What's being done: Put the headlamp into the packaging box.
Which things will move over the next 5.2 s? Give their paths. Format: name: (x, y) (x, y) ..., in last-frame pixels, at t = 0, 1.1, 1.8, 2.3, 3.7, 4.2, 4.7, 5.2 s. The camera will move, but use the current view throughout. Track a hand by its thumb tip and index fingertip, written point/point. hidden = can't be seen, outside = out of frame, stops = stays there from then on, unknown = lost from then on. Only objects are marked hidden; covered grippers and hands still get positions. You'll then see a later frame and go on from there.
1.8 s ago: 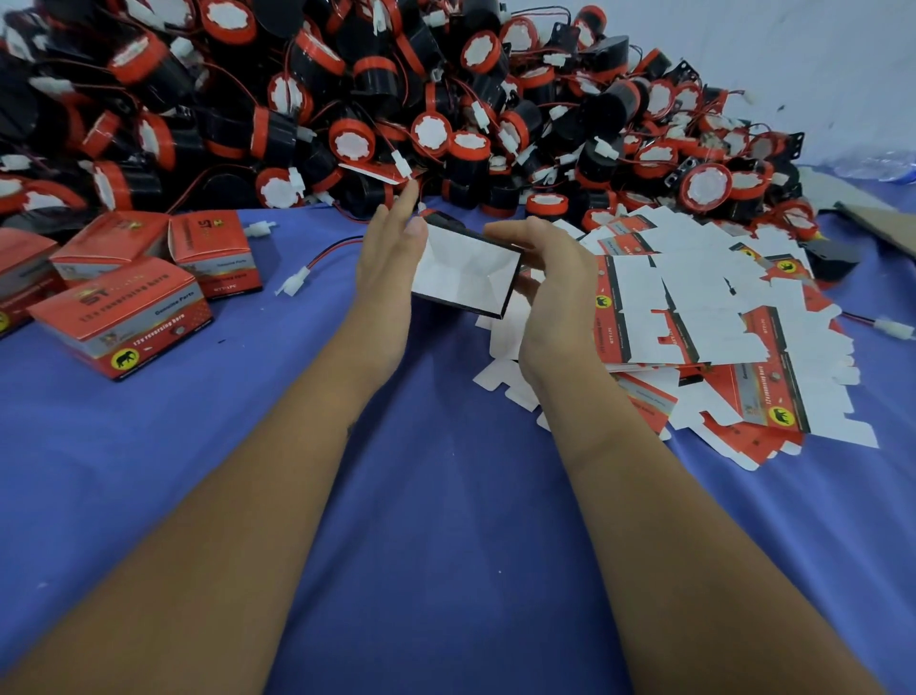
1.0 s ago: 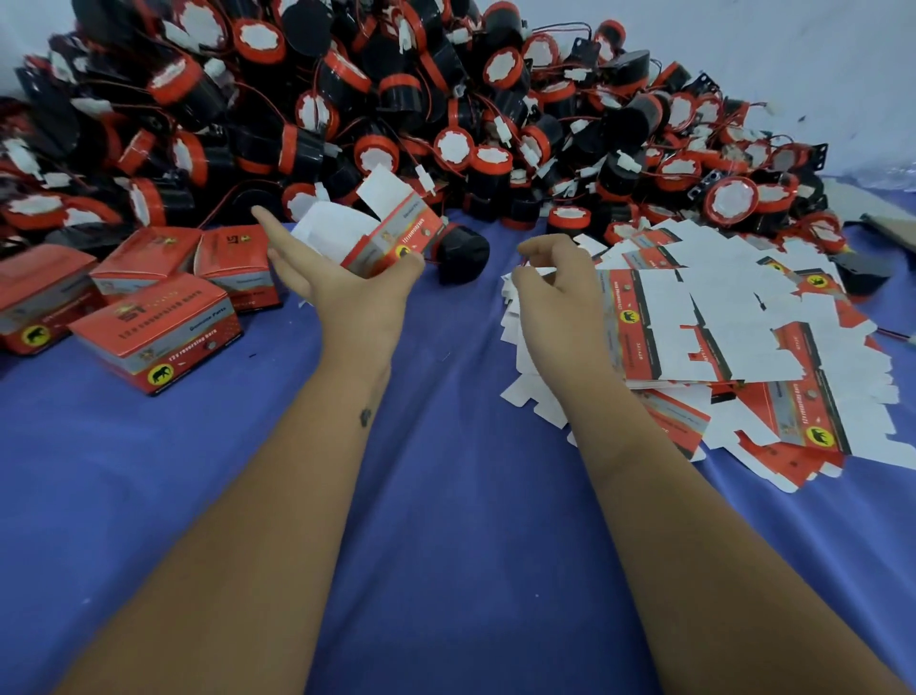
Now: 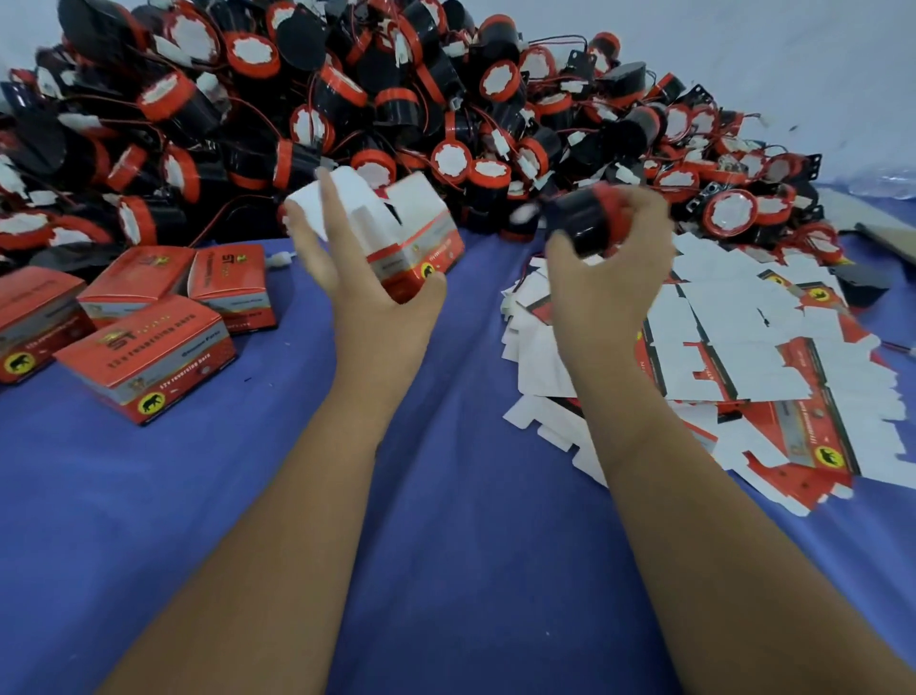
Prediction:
red packaging box: (401, 244) (474, 309) (472, 313) (480, 330) (447, 320) (451, 329) (456, 330) (445, 333)
black and red headlamp: (587, 219) (492, 301) (477, 307) (467, 311) (430, 308) (450, 317) (440, 311) (437, 317)
left hand: (434, 281)/(343, 174) (484, 341)/(458, 258) (485, 327)/(463, 266) (445, 282)/(457, 259) (458, 300)/(434, 270) (447, 262)/(431, 263) (440, 291)/(424, 261) (417, 280)/(457, 266)
right hand: (561, 239)/(600, 194) (480, 305)/(467, 266) (486, 290)/(478, 315) (561, 265)/(546, 290) (456, 294)/(452, 287) (479, 314)/(473, 328) (504, 284)/(507, 230) (478, 307)/(485, 268)

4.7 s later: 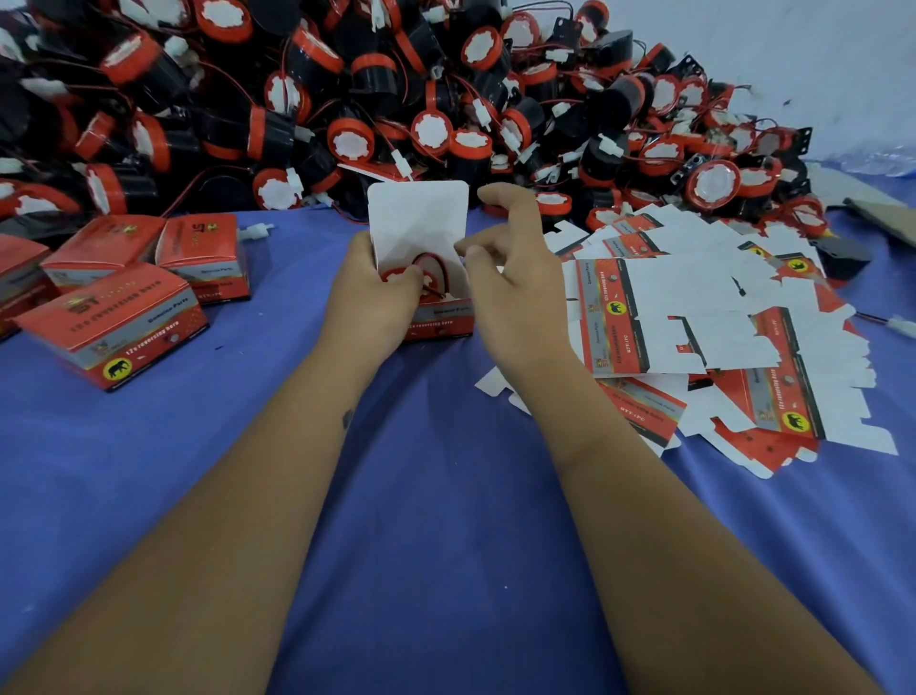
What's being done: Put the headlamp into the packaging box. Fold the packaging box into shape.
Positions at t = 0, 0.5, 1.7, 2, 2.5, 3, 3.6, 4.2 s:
red packaging box: (429, 298) (419, 302) (453, 291) (446, 289) (445, 290) (446, 288) (431, 291) (272, 268)
red packaging box: (615, 315) (615, 315) (615, 315) (615, 315) (615, 315) (615, 315) (615, 315) (634, 317)
left hand: (415, 260)/(398, 229) (388, 247)/(430, 233) (437, 293)/(436, 255) (429, 271)/(414, 242) (431, 306)/(425, 279) (433, 294)/(458, 267) (386, 281)/(415, 251) (327, 303)/(323, 297)
right hand: (475, 250)/(478, 195) (452, 275)/(458, 235) (468, 300)/(466, 260) (470, 278)/(463, 251) (484, 280)/(467, 264) (493, 289)/(463, 280) (487, 330)/(449, 256) (514, 306)/(556, 252)

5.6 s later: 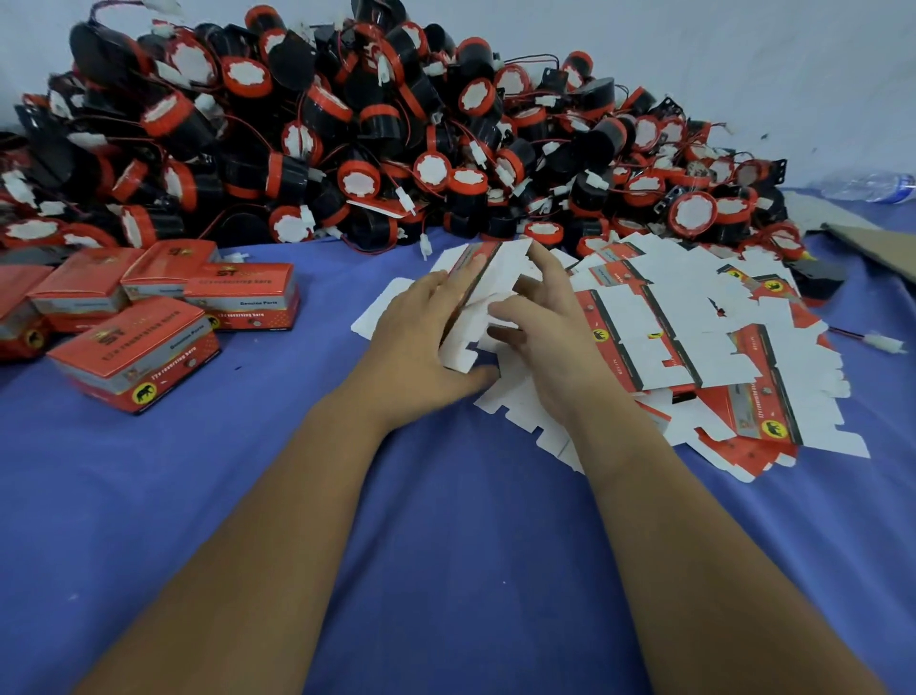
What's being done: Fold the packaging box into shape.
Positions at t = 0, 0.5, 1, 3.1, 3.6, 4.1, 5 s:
red packaging box: (461, 298) (452, 279) (419, 298) hidden (456, 294) (462, 308) (479, 308)
left hand: (497, 366)/(484, 254) (477, 340)/(459, 221) (382, 271)/(362, 221) unknown
right hand: (489, 308)/(506, 243) (486, 308)/(506, 249) (474, 342)/(456, 300) unknown

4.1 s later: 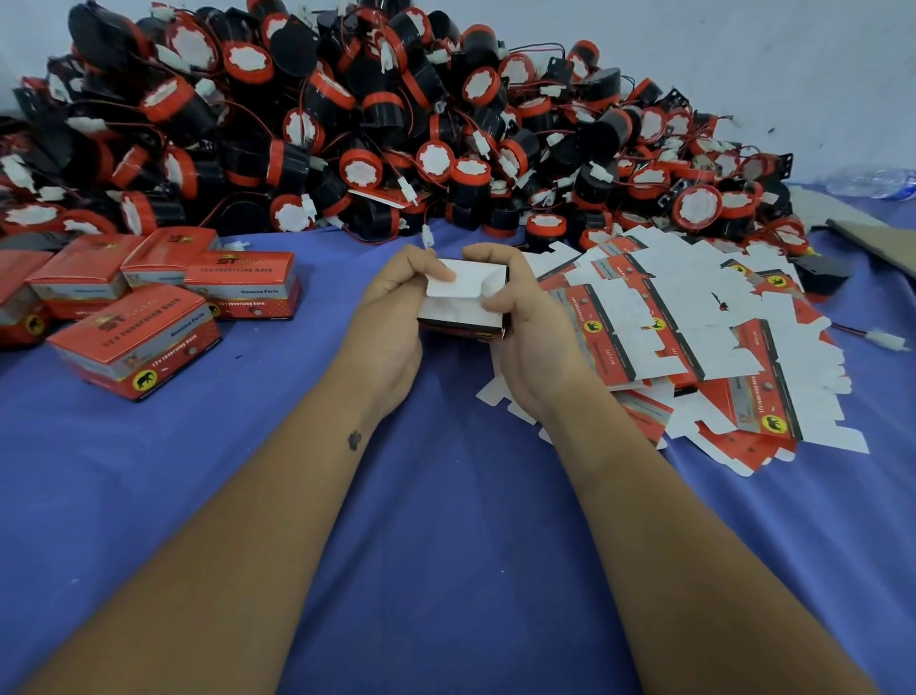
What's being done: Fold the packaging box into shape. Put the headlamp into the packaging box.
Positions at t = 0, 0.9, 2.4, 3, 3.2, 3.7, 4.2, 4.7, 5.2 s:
red packaging box: (464, 298) (481, 299) (415, 255) (420, 253) (425, 254) (444, 261) (454, 268) (450, 287) (458, 306)
black and red headlamp: (545, 231) (545, 231) (545, 231) (519, 246) (491, 260) (522, 230) (451, 268) (428, 276) (441, 285)
left hand: (416, 285)/(441, 274) (456, 256)/(466, 229) (428, 248)/(397, 253) (451, 263)/(407, 245) (456, 271)/(406, 248) (472, 294)/(422, 253) (456, 294)/(442, 255) (447, 265)/(438, 237) (444, 279)/(443, 257)
right hand: (481, 306)/(459, 256) (508, 257)/(490, 251) (574, 275)/(569, 266) (509, 253)/(537, 235) (471, 276)/(498, 237) (498, 260)/(550, 209) (459, 283)/(456, 266) (531, 247)/(528, 238) (499, 213)/(493, 209)

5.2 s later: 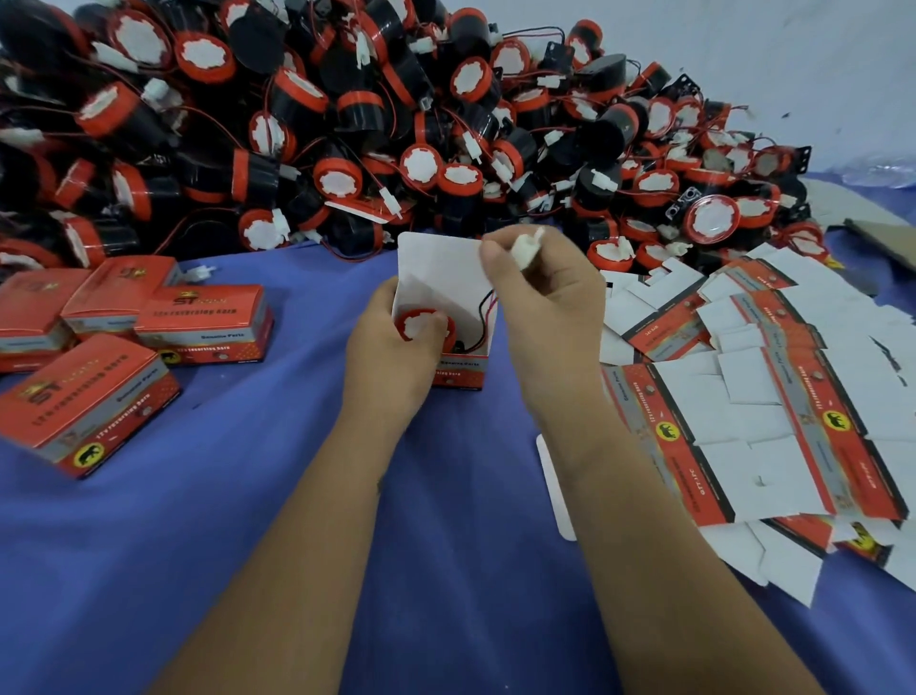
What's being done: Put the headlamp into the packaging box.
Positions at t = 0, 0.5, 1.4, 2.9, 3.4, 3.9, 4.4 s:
left hand: (431, 312)/(428, 286) (434, 308)/(430, 299) (424, 305)/(415, 275) (420, 337)/(421, 306) (423, 331)/(430, 318) (431, 344)/(436, 338) (431, 353)/(451, 343)
right hand: (490, 250)/(482, 249) (438, 273)/(410, 287) (455, 317)/(456, 301) (454, 339)/(451, 307) (459, 327)/(460, 321) (464, 329)/(456, 310) (474, 359)/(453, 337)

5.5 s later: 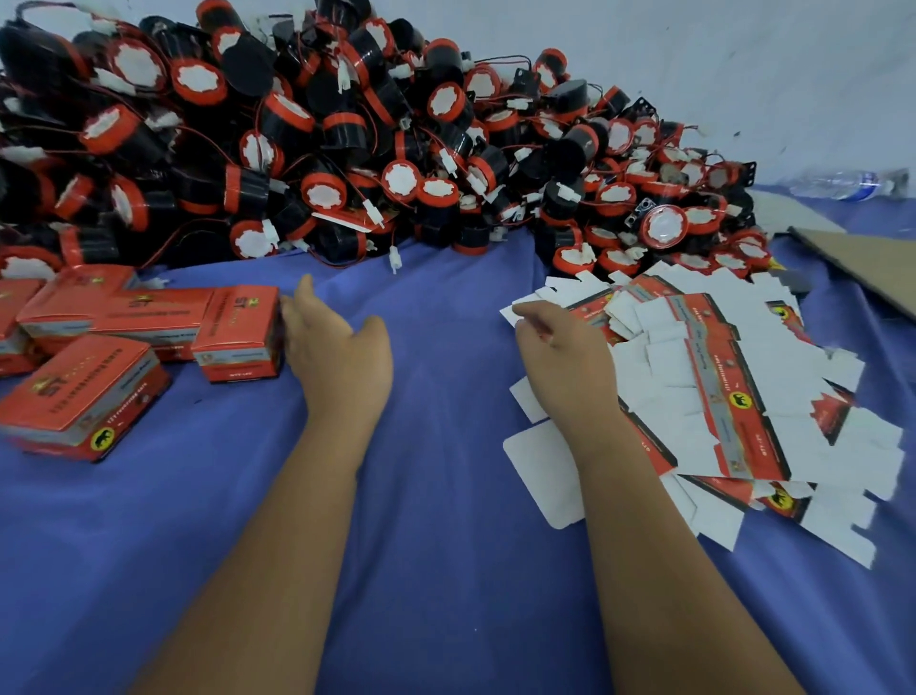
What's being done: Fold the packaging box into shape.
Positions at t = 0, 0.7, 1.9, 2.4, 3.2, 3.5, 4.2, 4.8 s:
red packaging box: (637, 437) (544, 376) (455, 312) (439, 304) (462, 321) (455, 322) (461, 334) (453, 326)
left hand: (363, 325)/(303, 275) (493, 386)/(502, 319) (482, 372)/(456, 273) (430, 291)/(412, 262) (408, 272)/(442, 266) (427, 308)/(449, 276) (431, 317)/(458, 315) (426, 302)/(422, 257)
right hand: (528, 322)/(515, 305) (630, 312)/(613, 334) (488, 329)/(509, 295) (478, 343)/(471, 290) (466, 305)/(483, 281) (449, 312)/(464, 279) (491, 325)/(468, 307) (493, 295)/(469, 271)

